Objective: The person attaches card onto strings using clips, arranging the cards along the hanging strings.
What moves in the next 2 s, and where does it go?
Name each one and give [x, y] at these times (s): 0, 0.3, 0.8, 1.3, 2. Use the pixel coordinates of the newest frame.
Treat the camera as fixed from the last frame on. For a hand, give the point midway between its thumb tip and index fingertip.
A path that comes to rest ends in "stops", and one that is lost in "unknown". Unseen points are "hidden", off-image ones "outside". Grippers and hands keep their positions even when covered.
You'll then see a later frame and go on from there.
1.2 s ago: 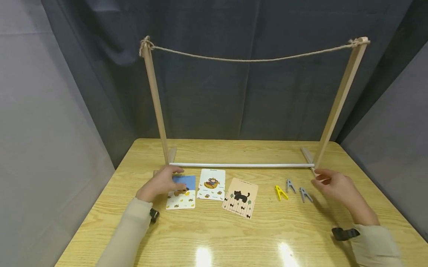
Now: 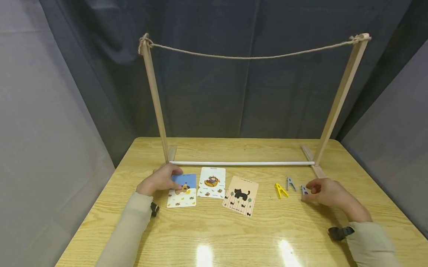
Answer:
gray-blue clothespin: [305, 191] [305, 191] [305, 190] [306, 186] [305, 174]
right hand: [307, 191] [307, 192] [308, 192] [310, 188] [310, 176]

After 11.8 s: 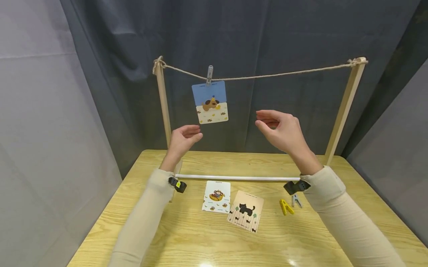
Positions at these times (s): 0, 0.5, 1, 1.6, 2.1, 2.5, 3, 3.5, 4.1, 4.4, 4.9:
left hand: [207, 131] [215, 153] [222, 168] [225, 179] [225, 184] [224, 186] [224, 188] [223, 190] [221, 192] [221, 192] [220, 188]
right hand: [261, 118] [274, 148] [284, 167] [296, 181] [300, 188] [300, 192] [298, 195] [298, 197] stops

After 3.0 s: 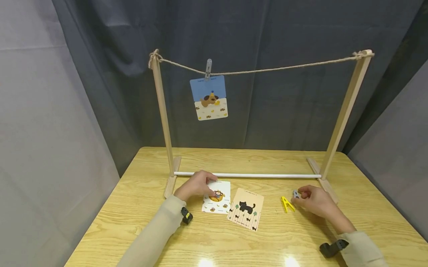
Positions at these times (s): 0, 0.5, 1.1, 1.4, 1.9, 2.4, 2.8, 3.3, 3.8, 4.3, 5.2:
white monkey card: [217, 197] [216, 199] [216, 202] [216, 202] [215, 200] [214, 197] [213, 193] [213, 187] [212, 181] [214, 177] [215, 173]
left hand: [223, 186] [223, 188] [221, 190] [221, 190] [220, 186] [219, 181] [218, 176] [217, 170] [216, 165] [217, 162] [217, 158]

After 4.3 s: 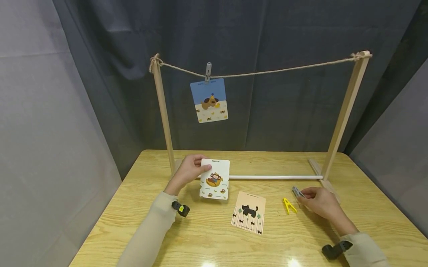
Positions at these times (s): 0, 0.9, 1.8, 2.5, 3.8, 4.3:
white monkey card: [215, 179] [216, 175] [220, 172] [225, 167] [233, 145] [240, 136]
gray-blue clothespin: [298, 192] [298, 190] [298, 186] [302, 178] [309, 143] [310, 131]
left hand: [218, 164] [218, 160] [220, 160] [222, 156] [226, 137] [237, 124]
right hand: [303, 194] [302, 192] [302, 189] [307, 179] [314, 146] [316, 133]

